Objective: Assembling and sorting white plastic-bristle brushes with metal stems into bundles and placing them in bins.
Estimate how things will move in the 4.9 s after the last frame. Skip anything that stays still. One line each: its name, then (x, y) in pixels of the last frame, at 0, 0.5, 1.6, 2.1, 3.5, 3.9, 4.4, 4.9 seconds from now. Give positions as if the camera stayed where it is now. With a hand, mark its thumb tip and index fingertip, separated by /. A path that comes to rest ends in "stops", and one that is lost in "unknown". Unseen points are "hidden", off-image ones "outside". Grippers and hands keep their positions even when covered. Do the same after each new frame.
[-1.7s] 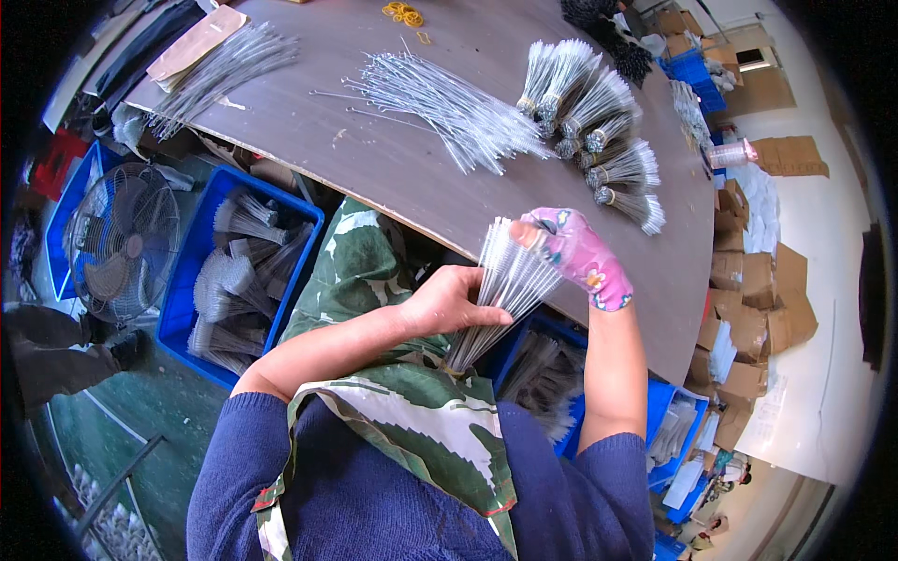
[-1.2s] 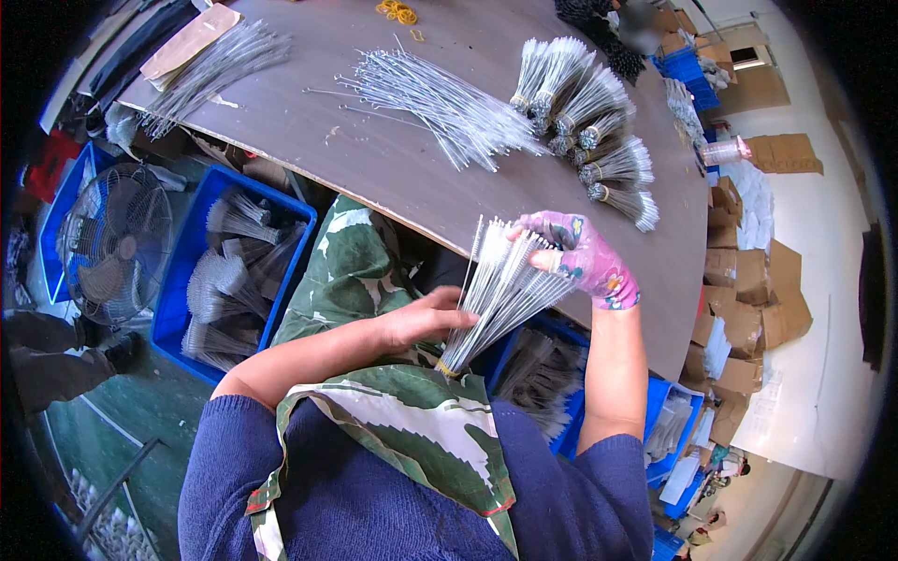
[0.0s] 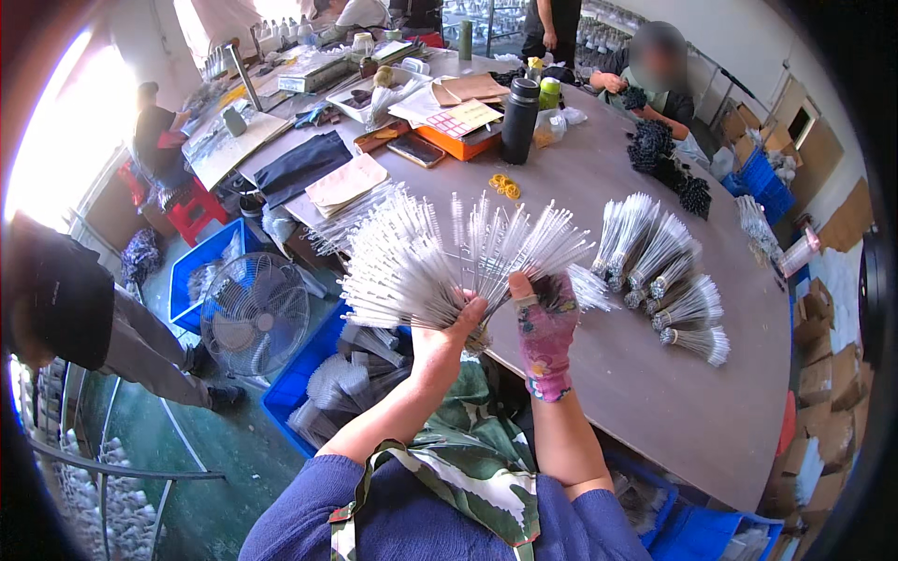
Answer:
bundle of white-bristle wire brushes: (456, 269) (449, 252) (465, 244) (482, 243) (517, 305) (620, 470) outside outside
left hand: (480, 302)/(469, 297) (478, 292)/(460, 271) (493, 296)/(489, 276) (491, 292)/(490, 278) (520, 406)/(539, 371) (555, 445)/(592, 418) (546, 455)/(572, 440) (541, 468)/(552, 445)
right hand: (512, 278)/(525, 274) (489, 265)/(494, 259) (482, 265)/(487, 248) (507, 268)/(519, 250) (548, 393)/(580, 350) (638, 466)/(631, 462) outside outside

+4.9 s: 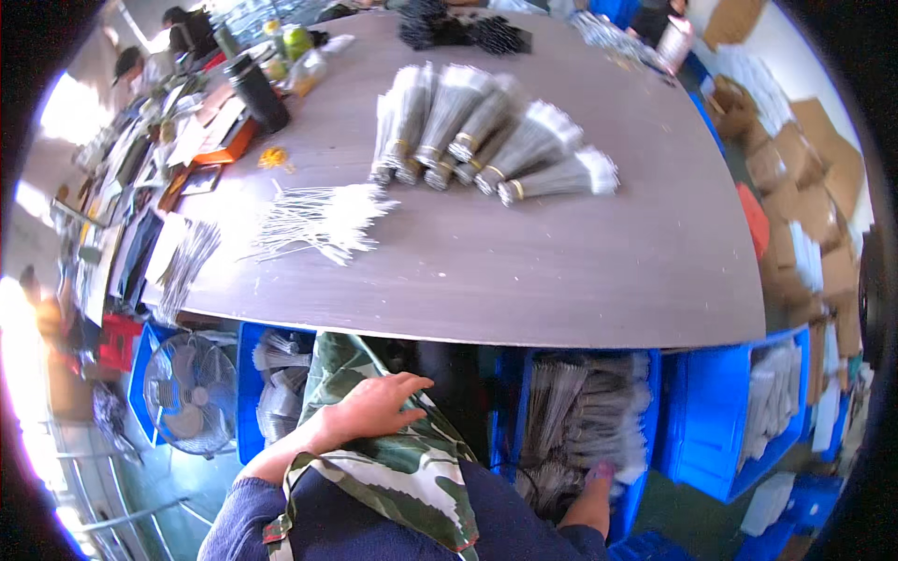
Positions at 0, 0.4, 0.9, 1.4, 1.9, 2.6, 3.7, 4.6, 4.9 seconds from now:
bundle of white-bristle wire brushes: (606, 452) (606, 409) hidden hidden hidden hidden hidden hidden hidden
bundle of white-bristle wire brushes: (561, 178) (561, 178) (580, 171) (583, 249) (413, 333) (377, 331) (387, 340) (388, 338) (398, 336)
small snips with teal handles: hidden hidden hidden (574, 348) (505, 370) (401, 397) (384, 340) (330, 330) (366, 293)
left hand: (423, 414)/(428, 382) (405, 414)/(413, 383) (368, 409)/(370, 376) (384, 398)/(395, 370) (387, 392)/(429, 335) (390, 358)/(388, 344) (386, 352)/(387, 347) (395, 354)/(384, 339) (402, 373)/(396, 351)
right hand: (588, 470)/(594, 465) (673, 386)/(661, 377) (549, 168)/(571, 186) (579, 284)/(577, 287) (427, 417)/(422, 382) (386, 390)/(383, 392) (370, 344)/(369, 338) (327, 345)/(334, 321) (329, 304)/(316, 298)

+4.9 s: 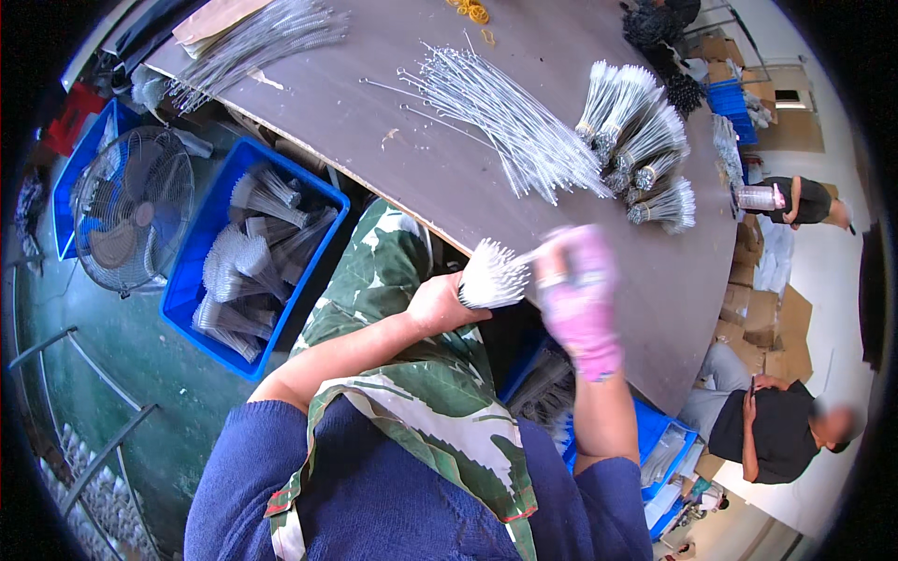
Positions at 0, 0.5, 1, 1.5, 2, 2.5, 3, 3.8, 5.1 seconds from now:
bundle of white-bristle wire brushes: (491, 278) (484, 283) (490, 300) (494, 333) (497, 337) (495, 343) (490, 335) (489, 351) (482, 286)
small snips with teal handles: (545, 250) (612, 238) hidden hidden hidden hidden hidden hidden (515, 312)
left hand: (484, 318)/(477, 289) (479, 318)/(477, 301) (479, 331)/(488, 301) (469, 342)/(480, 316) (473, 344)/(478, 321) (471, 349)/(479, 325) (473, 351)/(490, 324) (466, 356)/(482, 334) (480, 313)/(492, 283)
right hand: (550, 257)/(553, 247) (623, 198)/(629, 194) (561, 271)/(536, 290) (537, 317)/(538, 313) (534, 319)/(531, 314) (541, 300)/(550, 320) (535, 306)/(538, 323) (534, 321)/(533, 337) (476, 316)/(502, 271)

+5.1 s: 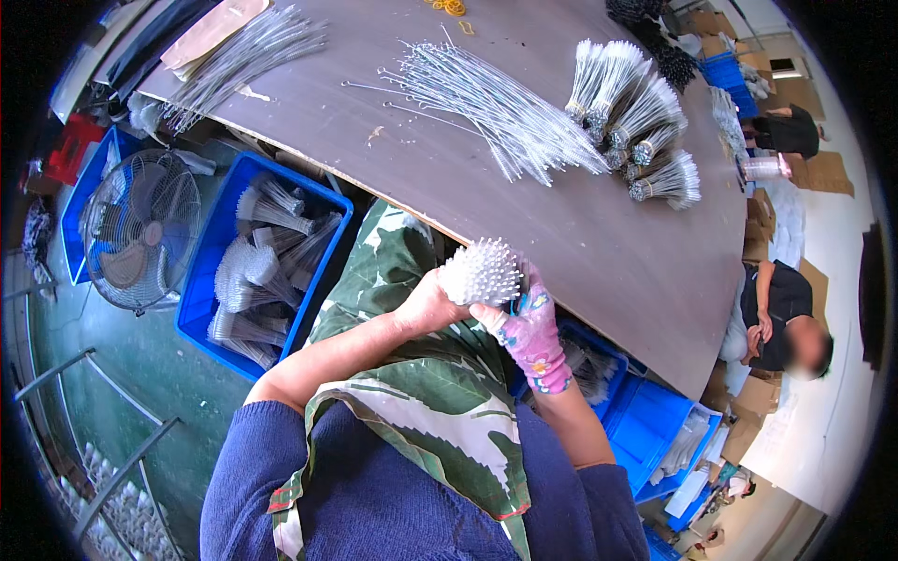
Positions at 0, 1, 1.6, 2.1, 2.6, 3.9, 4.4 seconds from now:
small snips with teal handles: (515, 299) (525, 288) (689, 243) (592, 226) hidden (522, 332) (573, 320)
single white-bristle wire brush: hidden hidden (596, 249) (573, 154) hidden hidden hidden
left hand: (483, 304)/(494, 273) (488, 326)/(483, 298) (487, 320)/(484, 269) (476, 306)/(474, 279) (475, 325)/(480, 282) (478, 280)/(486, 271) (480, 280)/(485, 263)
right hand: (475, 305)/(500, 258) (535, 299)/(522, 275) (668, 219)/(674, 230) (613, 170)/(618, 161) (488, 325)/(505, 267) (534, 303)/(499, 319) (507, 301)/(499, 319)

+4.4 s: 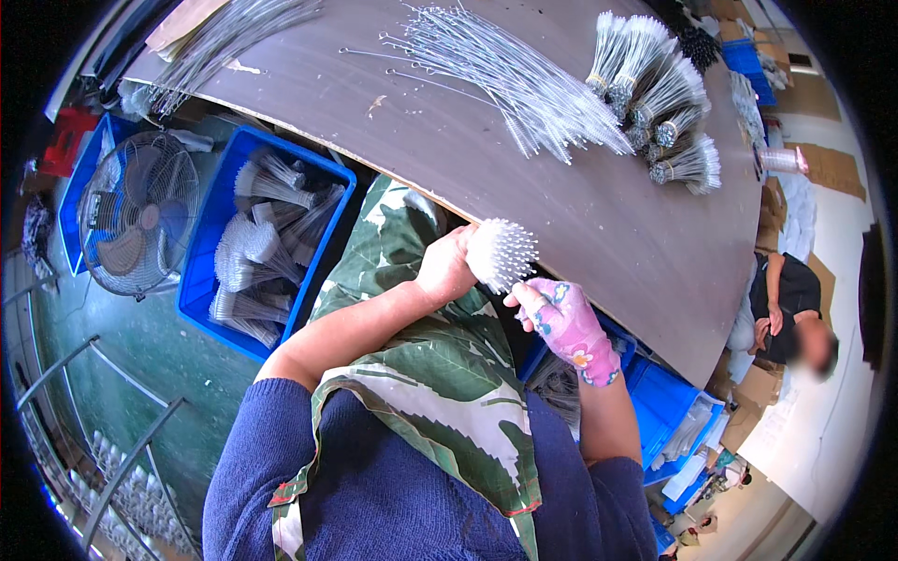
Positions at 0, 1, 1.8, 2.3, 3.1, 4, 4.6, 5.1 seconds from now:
bundle of white-bristle wire brushes: (498, 255) (614, 273) (593, 208) (466, 241) (462, 222) (458, 221) (457, 228) (456, 229)
small snips with teal handles: (593, 315) (764, 290) (606, 268) (516, 260) (505, 233) (526, 239) (506, 214) (501, 229)
left hand: (491, 259)/(497, 242) (596, 292)/(621, 250) (597, 267)/(598, 218) (492, 273)/(494, 212) (455, 240)/(453, 229) (454, 235)/(463, 215) (465, 244)/(468, 219) (464, 243)/(466, 223)
right hand: (521, 287)/(511, 305) (814, 213)/(782, 188) (701, 210)/(691, 139) (474, 302)/(482, 206) (464, 261)/(486, 183) (512, 237)/(497, 232) (512, 200)/(494, 221) (503, 211)/(490, 233)

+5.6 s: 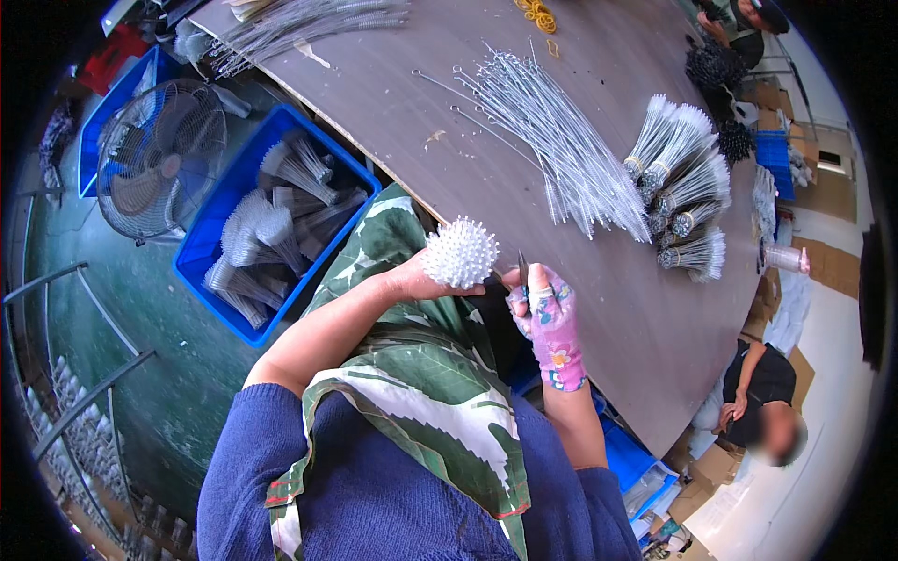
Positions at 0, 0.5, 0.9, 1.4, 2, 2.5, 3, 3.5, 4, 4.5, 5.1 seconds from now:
bundle of white-bristle wire brushes: (460, 255) (454, 247) (473, 256) (499, 258) (508, 273) (512, 278) (517, 280) (504, 260) (501, 262) (527, 288) (538, 300)
small snips with teal handles: (525, 278) (525, 248) (551, 259) (609, 265) (600, 264) (607, 266) (600, 270) (719, 250) (652, 226) (610, 302) (621, 329)
left hand: (480, 297)/(482, 268) (474, 299)/(475, 288) (483, 320)/(493, 304) (508, 284)/(521, 283) (515, 296)/(528, 300) (519, 304)/(530, 304) (526, 310)/(531, 309) (524, 288)/(515, 289) (520, 292)/(512, 290) (536, 322)/(536, 311) (543, 334)/(541, 328)
right hand: (537, 263)/(511, 283) (501, 255)/(503, 242) (528, 252)/(530, 252) (591, 262)/(587, 244) (566, 261)/(577, 249) (581, 259)/(575, 252) (572, 273)/(579, 266) (724, 224)/(720, 225) (641, 204)/(641, 198) (583, 296)/(590, 290) (607, 315)/(601, 309)

